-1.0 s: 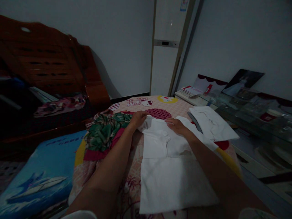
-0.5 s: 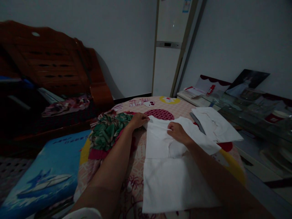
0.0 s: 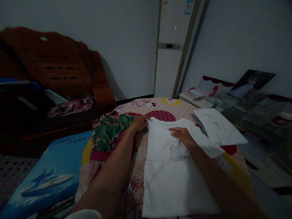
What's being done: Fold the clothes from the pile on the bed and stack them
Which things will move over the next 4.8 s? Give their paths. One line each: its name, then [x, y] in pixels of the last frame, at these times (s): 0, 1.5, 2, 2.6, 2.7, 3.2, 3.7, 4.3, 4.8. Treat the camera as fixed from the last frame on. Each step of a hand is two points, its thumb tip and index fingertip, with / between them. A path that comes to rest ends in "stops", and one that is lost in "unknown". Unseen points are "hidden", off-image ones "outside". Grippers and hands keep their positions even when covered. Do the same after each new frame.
left hand: [146, 123]/[150, 120] [151, 125]/[152, 121] [143, 119]/[146, 117] [151, 123]/[155, 122] [153, 126]/[156, 123] [153, 126]/[157, 123] [154, 126]/[156, 123] [154, 126]/[156, 123] [160, 128]/[164, 125]
right hand: [171, 135]/[169, 130] [174, 136]/[176, 138] [175, 136]/[176, 139] [180, 130]/[179, 128] [181, 131]/[180, 132] [176, 144]/[180, 144] [175, 142]/[172, 131] [177, 137]/[178, 141] [181, 130]/[181, 129]

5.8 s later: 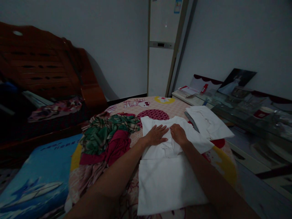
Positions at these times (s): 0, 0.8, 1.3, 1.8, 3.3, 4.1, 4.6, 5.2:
left hand: [167, 140]/[169, 130] [147, 122]/[152, 119] [148, 123]/[153, 119] [149, 123]/[154, 122] [160, 130]/[159, 121] [173, 143]/[174, 133] [168, 124]/[170, 124] [159, 128]/[162, 124]
right hand: [171, 129]/[169, 131] [169, 131]/[168, 130] [170, 131]/[168, 129] [170, 131]/[168, 129] [172, 129]/[171, 127] [207, 142]/[210, 146] [175, 118]/[175, 122] [186, 119]/[185, 120]

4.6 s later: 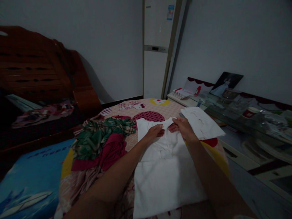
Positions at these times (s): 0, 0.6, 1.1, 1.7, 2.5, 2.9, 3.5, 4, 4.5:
left hand: [163, 125]/[165, 126] [155, 130]/[157, 126] [157, 128]/[157, 130] [151, 128]/[151, 129] [151, 129]/[151, 129] [151, 129]/[151, 129] [151, 129]/[151, 128] stops
right hand: [170, 120]/[170, 123] [180, 120]/[180, 121] [176, 119]/[174, 119] [176, 119]/[174, 119] [175, 119]/[176, 120] [174, 120]/[174, 119] [163, 143]/[163, 141] [166, 146]/[166, 145] [165, 149]/[164, 149]

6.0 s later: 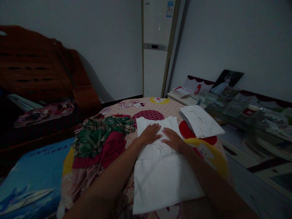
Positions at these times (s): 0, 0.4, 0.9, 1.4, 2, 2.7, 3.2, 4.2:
white T-shirt: [164, 158] [164, 158] [164, 159] [165, 159] [163, 141] [160, 139] [160, 138] [160, 137]
left hand: [161, 136]/[161, 127] [161, 136]/[160, 127] [157, 156]/[156, 153] [157, 166]/[158, 162] [153, 120]/[154, 118] [151, 117]/[153, 114] [157, 133]/[157, 124] [148, 134]/[148, 126]
right hand: [162, 141]/[161, 131] [164, 140]/[163, 131] [178, 159]/[174, 151] [179, 160]/[178, 158] [174, 119]/[169, 116] [167, 119]/[163, 117] [165, 132]/[163, 124] [175, 134]/[172, 129]

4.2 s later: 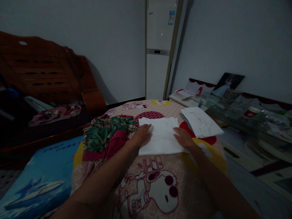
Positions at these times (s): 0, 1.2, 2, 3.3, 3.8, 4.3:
white T-shirt: [162, 136] [162, 137] [161, 135] [162, 143] [163, 139] [164, 148]
left hand: [150, 134]/[150, 126] [146, 153]/[145, 141] [150, 155]/[159, 147] [143, 125]/[143, 122] [143, 122]/[142, 119] [142, 144]/[146, 144]
right hand: [176, 134]/[173, 129] [184, 148]/[182, 142] [176, 150]/[169, 145] [175, 122]/[175, 121] [181, 122]/[183, 118] [187, 143]/[187, 140]

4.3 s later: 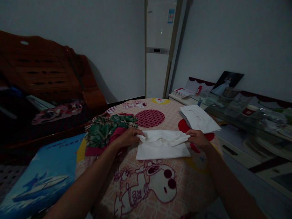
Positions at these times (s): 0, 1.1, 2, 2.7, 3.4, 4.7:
left hand: [141, 140]/[145, 140] [162, 144]/[167, 137] [164, 152]/[170, 140] [164, 153]/[171, 143] [164, 156]/[171, 146] [159, 142]/[161, 133]
right hand: [185, 140]/[185, 136] [169, 138]/[164, 133] [170, 142]/[167, 136] [171, 145]/[168, 146] [171, 139]/[166, 134] [172, 137]/[168, 130]

